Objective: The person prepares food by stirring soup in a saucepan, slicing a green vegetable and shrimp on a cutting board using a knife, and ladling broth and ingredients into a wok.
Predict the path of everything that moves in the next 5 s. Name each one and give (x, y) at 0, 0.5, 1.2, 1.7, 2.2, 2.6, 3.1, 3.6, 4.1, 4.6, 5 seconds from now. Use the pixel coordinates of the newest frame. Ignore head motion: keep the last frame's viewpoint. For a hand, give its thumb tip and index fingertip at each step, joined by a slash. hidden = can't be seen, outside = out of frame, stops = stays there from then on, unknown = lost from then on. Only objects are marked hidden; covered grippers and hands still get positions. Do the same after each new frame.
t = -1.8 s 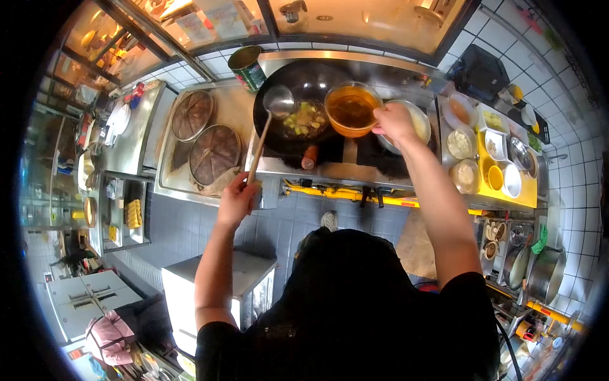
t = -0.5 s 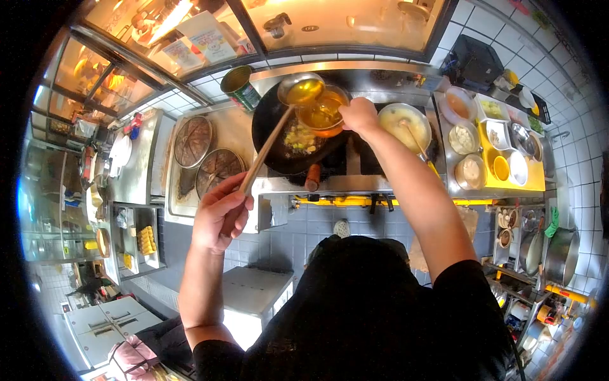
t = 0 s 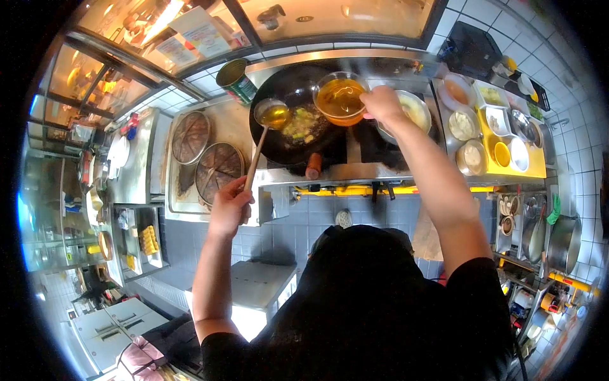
clear plastic bowl of oil: (342, 99) (344, 100) (318, 102) (347, 105) (459, 150) (516, 220) (515, 229) (503, 190) hidden hidden hidden
steel wok ladle with wooden handle: (261, 145) (256, 133) (281, 113) (268, 124) (285, 139) (294, 137) stops
stainless steel bowl: (521, 126) (521, 126) (521, 126) (521, 126) (521, 126) (521, 126) (521, 126) (521, 126) (521, 126) (522, 126) (543, 130)
raw shrimp: hidden hidden hidden hidden hidden hidden hidden (520, 128) (520, 128) (521, 128) (542, 131)
left hand: (250, 193)/(250, 178) (238, 179)/(244, 169) (255, 200)/(251, 172) (252, 187)/(254, 171) (264, 186)/(269, 167) (269, 196)/(257, 175) (368, 283)/(363, 265) (414, 272)/(407, 266) (511, 187)/(511, 180) (527, 141)/(528, 135) (547, 144)/(548, 139)
right hand: (362, 94)/(365, 104) (365, 95)/(368, 104) (338, 99)/(341, 108) (370, 101)/(373, 110) (480, 164)/(477, 173) (524, 236)/(520, 239) (518, 239)/(515, 242) (503, 194)/(501, 198) (501, 180)/(500, 183) (510, 193)/(508, 194) (525, 213)/(524, 214)

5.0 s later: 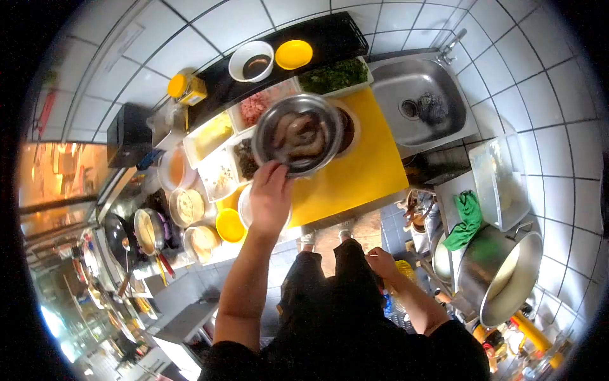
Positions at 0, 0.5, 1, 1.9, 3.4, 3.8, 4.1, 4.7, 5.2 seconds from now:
stainless steel bowl: (298, 135) (299, 138) (211, 180) (210, 182) (221, 175) stops
clay pot of brown sauce with wooden spoon: (348, 128) (348, 128) (348, 128) (343, 163) stops
ladle with yellow handle: (157, 257) (157, 257) (157, 257) (157, 257) (142, 258) (141, 273) (141, 253) (138, 258) (144, 261)
raw shrimp: (300, 136) (301, 135) (213, 181) stops
left hand: (289, 178)/(285, 168) (292, 183)/(289, 174) (212, 215)/(207, 209) (207, 221)/(201, 205) (150, 284)/(147, 280) (138, 288)/(135, 283) (141, 270)/(138, 265) (132, 267)/(133, 263) (131, 271)/(133, 268)
right hand: (365, 257)/(370, 254) (377, 244)/(380, 237) (361, 146)/(355, 149) (344, 191)/(343, 156) (240, 298)/(232, 288) (241, 291)/(232, 280) (242, 284)/(235, 272) (234, 288)/(227, 277) (216, 287)/(213, 277)

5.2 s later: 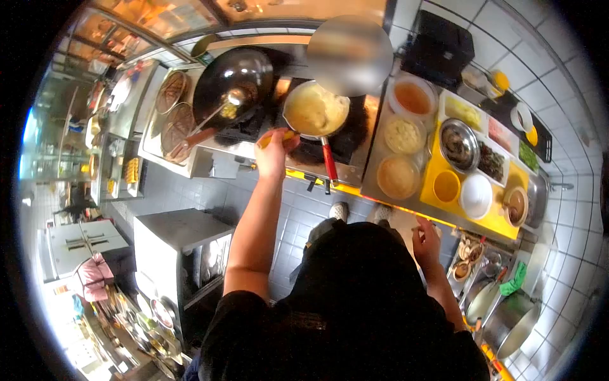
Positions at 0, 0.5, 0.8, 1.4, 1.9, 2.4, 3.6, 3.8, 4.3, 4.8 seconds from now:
ladle with yellow handle: (295, 134) (302, 137) (311, 131) (301, 147) (352, 183) (388, 207) (320, 135) (310, 134) (327, 145) (377, 205)
left hand: (280, 130)/(286, 129) (298, 168)/(303, 156) (306, 172)/(312, 158) (298, 197)/(305, 188) (329, 219)/(337, 211) (365, 238)/(380, 228) (308, 169)/(311, 162) (308, 172)/(315, 161) (306, 189)/(312, 179) (357, 230)/(370, 222)
right hand: (415, 230)/(417, 219) (335, 217)/(342, 216) (311, 181)/(311, 183) (333, 233)/(337, 226) (413, 200)/(408, 200) (410, 196)/(407, 198) (408, 207)/(408, 205) (407, 209)/(407, 207) (406, 204)/(403, 204) (405, 201)/(403, 200)

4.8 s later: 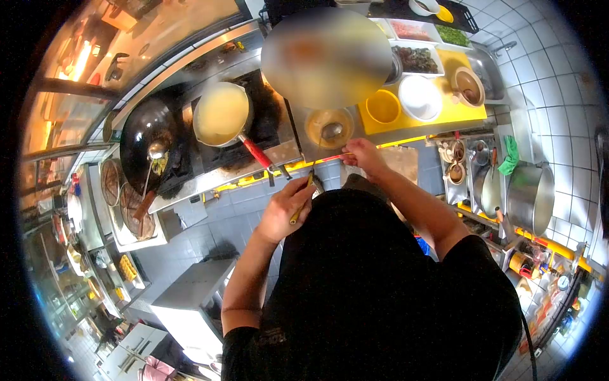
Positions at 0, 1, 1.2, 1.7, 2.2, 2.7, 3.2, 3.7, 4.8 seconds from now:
clay pot of brown sauce with wooden spoon: (468, 86) (468, 86) (468, 86) (468, 86) (468, 86) (468, 86) (471, 68) (472, 73) (472, 73)
ladle with yellow handle: (314, 167) (257, 153) (212, 146) (212, 151) (210, 140) (230, 146) stops
white plastic bowl: (420, 97) (420, 97) (420, 97) (420, 97) (420, 97) (420, 97) (420, 97) (441, 99) (473, 61)
left hand: (309, 201)/(314, 187) (232, 193)/(237, 181) (221, 178)/(217, 168) (198, 168)/(203, 159) (194, 165)/(197, 158) (231, 201)/(214, 177) (422, 154)/(429, 128) (426, 138)/(431, 116) (475, 170)/(484, 164)
right hand: (348, 145)/(347, 144) (353, 148)/(352, 145) (356, 146)/(355, 147) (372, 155)/(370, 156) (409, 137)/(404, 144) (467, 105)/(460, 107) (466, 80)/(462, 80) (459, 104)/(457, 100) (513, 239)/(503, 235)

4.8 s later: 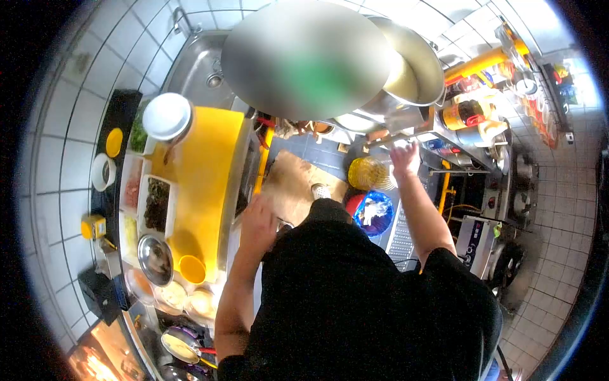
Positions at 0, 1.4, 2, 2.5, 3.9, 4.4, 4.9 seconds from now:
cleaver: (400, 123) (242, 289) (249, 303) (256, 294) (207, 265) (182, 243) (194, 239)
raw shrimp: (158, 259) (158, 259) (159, 265) (148, 259) (189, 222) (191, 220) (184, 201)
left hand: (271, 216)/(271, 197) (279, 314)/(261, 305) (290, 317)/(271, 314) (303, 306)/(282, 304) (248, 269)/(231, 271) (236, 259)/(209, 254) (244, 257)/(219, 252)
right hand: (414, 141)/(404, 143) (165, 254)/(149, 260) (158, 259)/(154, 268) (154, 258)/(147, 256) (194, 217)/(187, 217) (204, 216)/(199, 212) (202, 190)/(199, 189)

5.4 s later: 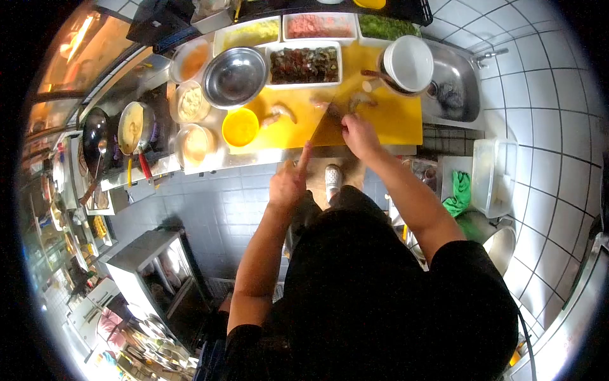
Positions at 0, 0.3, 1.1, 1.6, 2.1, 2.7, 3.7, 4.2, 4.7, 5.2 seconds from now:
cleaver: (323, 127) (338, 134) (329, 139) (300, 123) (304, 129) (322, 130) (99, 200) (171, 214) (340, 231) (429, 279)
raw shrimp: (328, 108) (326, 104) (326, 104) (334, 108) (323, 115) (324, 114) (85, 198) hidden hidden hidden
left hand: (300, 174)/(306, 146) (308, 188)/(313, 160) (310, 189)/(309, 158) (304, 182)/(299, 150) (311, 173)/(297, 148) (319, 168)/(307, 144) (106, 216)/(104, 211) (80, 194)/(81, 192) (281, 260)/(293, 254) (291, 267)/(301, 250)
right hand: (344, 127)/(346, 124) (365, 106)/(368, 101) (365, 128)/(370, 118) (344, 120)/(346, 93) (324, 132)/(329, 87) (325, 131)/(325, 94) (99, 198)/(91, 187) (95, 191)/(91, 178) (292, 242)/(292, 233) (414, 272)/(411, 269)

